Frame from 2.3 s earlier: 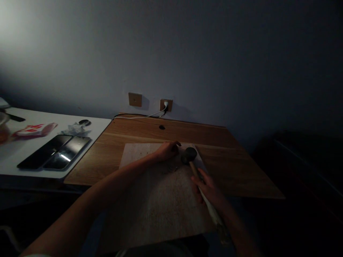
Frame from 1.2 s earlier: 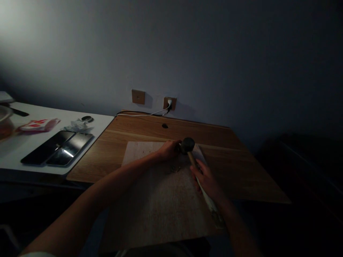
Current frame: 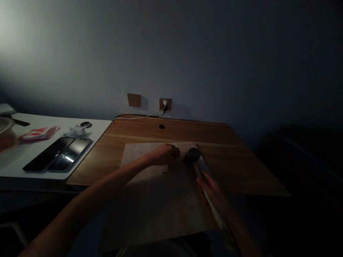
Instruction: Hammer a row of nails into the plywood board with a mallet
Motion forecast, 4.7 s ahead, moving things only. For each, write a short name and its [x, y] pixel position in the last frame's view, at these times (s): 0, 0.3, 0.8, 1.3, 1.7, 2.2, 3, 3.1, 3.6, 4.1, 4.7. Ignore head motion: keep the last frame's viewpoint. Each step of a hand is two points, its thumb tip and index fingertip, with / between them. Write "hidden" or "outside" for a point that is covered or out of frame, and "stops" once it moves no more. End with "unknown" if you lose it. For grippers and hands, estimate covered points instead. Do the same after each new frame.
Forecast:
black rubber mallet with pale handle: [205, 188] [204, 188] [204, 187] [190, 174] [189, 175] [197, 177] [198, 178] [198, 178] [192, 176] [182, 173] [186, 173]
small metal nail: [176, 155] [171, 146] [173, 149] [172, 149] [172, 149] hidden hidden hidden hidden hidden hidden
small metal nail: hidden hidden hidden hidden hidden [174, 165] [166, 147] [167, 148] [166, 149] [167, 149] hidden
left hand: [174, 160]/[177, 159] [168, 150]/[171, 147] [170, 152]/[173, 152] [169, 153]/[174, 145] [169, 153]/[174, 144] [171, 164]/[175, 166] [163, 147]/[167, 147] [163, 149]/[166, 149] [163, 152]/[166, 152] [164, 153]/[167, 142] [164, 155]/[167, 147]
right hand: [195, 177]/[194, 174] [196, 177]/[195, 173] [194, 176]/[194, 174] [181, 163]/[182, 167] [179, 165]/[179, 166] [187, 165]/[189, 170] [188, 166]/[191, 171] [188, 166]/[190, 172] [183, 165]/[185, 171] [171, 162]/[173, 165] [176, 162]/[178, 165]

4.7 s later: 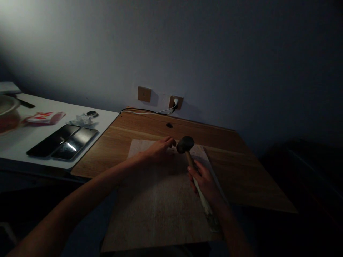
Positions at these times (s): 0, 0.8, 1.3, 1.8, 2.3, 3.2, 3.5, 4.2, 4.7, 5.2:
black rubber mallet with pale handle: [196, 178] [201, 180] [194, 180] [190, 179] [184, 178] [200, 182] [204, 183] [198, 183] [192, 182] [178, 176]
small metal nail: hidden hidden hidden hidden hidden hidden [177, 169] [162, 148] stops
left hand: [171, 155]/[175, 147] [164, 149]/[168, 149] [162, 150]/[167, 151] [162, 151]/[168, 148] [163, 152]/[167, 145] [172, 162]/[180, 159] [176, 170]/[180, 175] [158, 149]/[161, 149] [157, 151]/[160, 151] [158, 152]/[161, 145]
right hand: [187, 165]/[187, 168] [193, 168]/[194, 173] [185, 168]/[185, 171] [180, 166]/[180, 169] [175, 166]/[174, 167] [191, 169]/[192, 173] [194, 171]/[195, 176] [190, 171]/[190, 175] [183, 169]/[184, 173] [168, 166]/[168, 168]

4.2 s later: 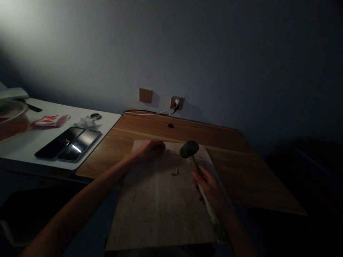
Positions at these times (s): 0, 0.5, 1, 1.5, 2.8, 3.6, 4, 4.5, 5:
black rubber mallet with pale handle: [200, 183] [194, 182] [180, 177] [179, 178] [203, 181] [185, 179] [173, 175] [173, 175] [186, 175]
small metal nail: hidden hidden hidden hidden [179, 170] [157, 149] stops
left hand: [160, 150]/[163, 149] [159, 151]/[162, 151] [160, 153]/[163, 145] [160, 153]/[163, 148] [175, 170]/[179, 172] [154, 151]/[159, 151] [154, 152]/[159, 141] [155, 152]/[159, 143] [164, 164]/[169, 156]
right hand: [191, 171]/[192, 175] [185, 170]/[186, 174] [170, 167]/[170, 169] [169, 167]/[168, 167] [194, 169]/[195, 173] [175, 167]/[176, 170] [163, 165]/[163, 166] [163, 166]/[162, 166] [177, 164]/[180, 166]

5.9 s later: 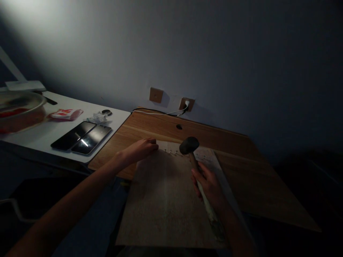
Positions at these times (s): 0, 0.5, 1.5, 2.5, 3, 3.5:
black rubber mallet with pale handle: [199, 181] [197, 181] [176, 175] [195, 194] [187, 184] [187, 184]
left hand: [153, 149]/[153, 154] [155, 150]/[158, 156] [156, 151]/[161, 144] [157, 151]/[160, 146] [159, 149]/[159, 146] [151, 168]/[152, 155]
right hand: [191, 168]/[190, 169] [188, 168]/[188, 171] [167, 165]/[166, 167] [199, 189]/[194, 185] [196, 204]/[191, 188] [237, 197]/[232, 188]

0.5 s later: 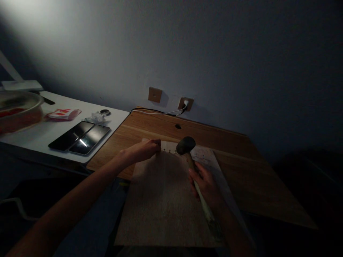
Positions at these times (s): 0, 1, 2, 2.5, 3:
black rubber mallet with pale handle: [196, 181] [175, 175] [194, 194] [186, 183] [186, 183]
left hand: [154, 150]/[157, 156] [155, 151]/[160, 143] [156, 151]/[159, 145] [158, 149]/[158, 145] [150, 168]/[151, 155]
right hand: [187, 167]/[187, 170] [166, 165]/[165, 167] [198, 189]/[193, 185] [195, 203]/[190, 188] [235, 196]/[231, 187]

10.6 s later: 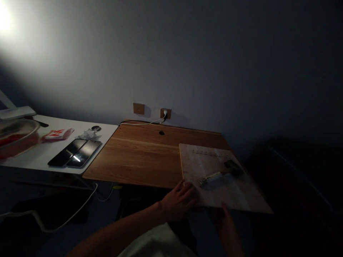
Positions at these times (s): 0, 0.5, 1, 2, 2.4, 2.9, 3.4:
black rubber mallet with pale handle: [221, 173] [221, 173] [221, 173] [185, 175] [210, 172] [215, 174] [215, 177]
plywood board: [217, 175] [207, 175] [174, 175] [166, 176] stops
left hand: [192, 212]/[198, 198] [180, 201]/[183, 196] [135, 208]/[146, 199] [147, 153]/[149, 149] stops

